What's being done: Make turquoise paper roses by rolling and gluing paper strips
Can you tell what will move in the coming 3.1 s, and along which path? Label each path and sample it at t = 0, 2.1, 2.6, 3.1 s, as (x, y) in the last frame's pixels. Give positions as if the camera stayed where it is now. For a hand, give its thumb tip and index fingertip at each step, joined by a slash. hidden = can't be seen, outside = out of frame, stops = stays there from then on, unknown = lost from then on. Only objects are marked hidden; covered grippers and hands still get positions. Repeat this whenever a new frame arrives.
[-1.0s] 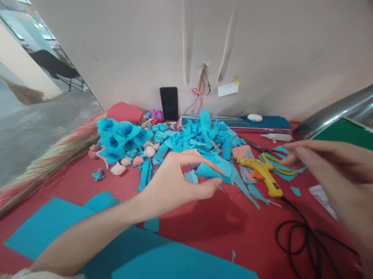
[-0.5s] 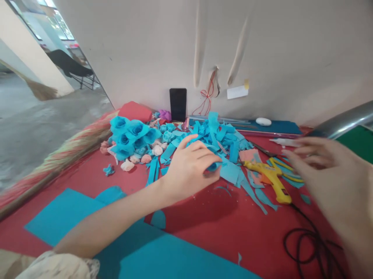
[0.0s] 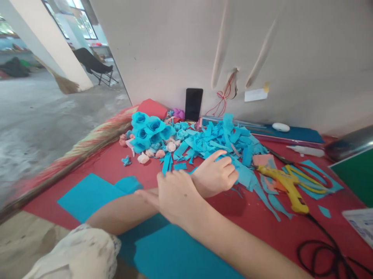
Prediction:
turquoise paper rosebud on a thin stick: (221, 158) (234, 141) (242, 149) (244, 150)
yellow hot glue gun: (286, 182) (286, 182) (286, 182) (319, 176)
left hand: (234, 175)/(230, 176) (250, 148)/(247, 149) (258, 156)/(256, 157) (260, 157)/(259, 156)
right hand: (143, 191)/(156, 185) (260, 157)/(268, 136) (301, 174)/(304, 171) (298, 180)/(297, 180)

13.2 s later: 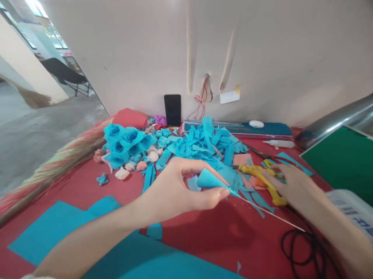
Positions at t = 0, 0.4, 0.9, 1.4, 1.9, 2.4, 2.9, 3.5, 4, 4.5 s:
turquoise paper rosebud on a thin stick: (212, 181) (226, 200) (229, 206) (227, 205) (225, 203) (224, 203) (228, 204) (234, 209) (240, 215) (236, 209)
left hand: (225, 192)/(225, 196) (240, 215)/(249, 223) (242, 220)/(245, 225) (244, 222)/(239, 224) (243, 219)/(230, 227) (242, 217)/(230, 227) (242, 219)/(243, 215) (249, 225)/(249, 225) (255, 249)/(257, 235) (253, 242)/(258, 233)
right hand: (262, 166)/(265, 170) (268, 204)/(247, 193) (268, 226)/(258, 225) (264, 234)/(253, 227) (269, 234)/(253, 223) unknown

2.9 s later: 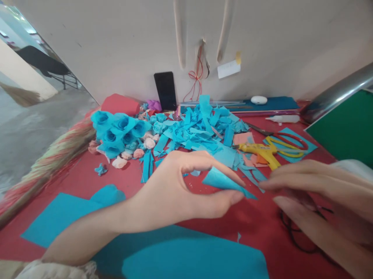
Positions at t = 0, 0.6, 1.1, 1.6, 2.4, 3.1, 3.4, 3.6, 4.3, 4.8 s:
turquoise paper rosebud on a thin stick: (224, 181) (232, 187) (238, 193) (234, 187) (230, 177) (221, 165) (225, 169) (227, 172) (227, 171) (225, 167)
left hand: (241, 198)/(242, 193) (250, 204)/(250, 204) (258, 232)/(261, 215) (256, 224)/(262, 214) (249, 207)/(250, 201) (241, 188)/(241, 190) (246, 198)/(256, 195) (250, 203)/(266, 194) (253, 201)/(270, 204) (249, 197)/(272, 187)
right hand: (279, 200)/(268, 193) (252, 204)/(251, 217) unknown

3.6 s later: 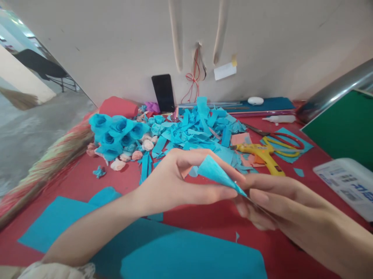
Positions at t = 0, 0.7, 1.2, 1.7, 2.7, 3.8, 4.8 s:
turquoise paper rosebud on a thin stick: (218, 173) (217, 171) (213, 168) (210, 154) (220, 163) (228, 179) (233, 149)
left hand: (237, 201)/(250, 193) (238, 200)/(252, 201) (234, 196)/(254, 186) (225, 170)/(230, 171) (234, 185)/(239, 180) (226, 175)/(228, 179) (236, 180)/(236, 173)
right hand: (244, 192)/(235, 204) (249, 204)/(251, 222) (231, 186)/(237, 188) (234, 158)/(233, 170) (237, 181)/(241, 208) (233, 185)/(237, 208) (242, 166)/(257, 205)

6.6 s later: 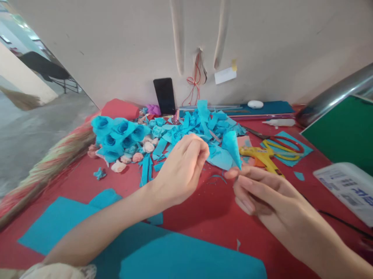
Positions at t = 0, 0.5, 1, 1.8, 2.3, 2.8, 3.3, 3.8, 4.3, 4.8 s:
turquoise paper rosebud on a thin stick: (233, 148) (243, 147) (240, 150) (234, 154) (236, 165) (232, 162) (209, 148) (185, 126) (141, 106) (25, 107)
long turquoise crepe paper sheet: (140, 249) (140, 249) (140, 249) (140, 249) (140, 249) (140, 249) (140, 249) (131, 265) (119, 278) (114, 274)
left hand: (204, 153)/(206, 163) (216, 167)/(207, 172) (213, 164)/(207, 168) (225, 175)/(231, 182) (236, 190)/(237, 192) (240, 192)/(235, 189) (228, 174)/(211, 176) (206, 147)/(186, 155) (165, 135)/(157, 145) (64, 143)/(64, 147)
right hand: (238, 175)/(243, 196) (250, 173)/(236, 187) unknown

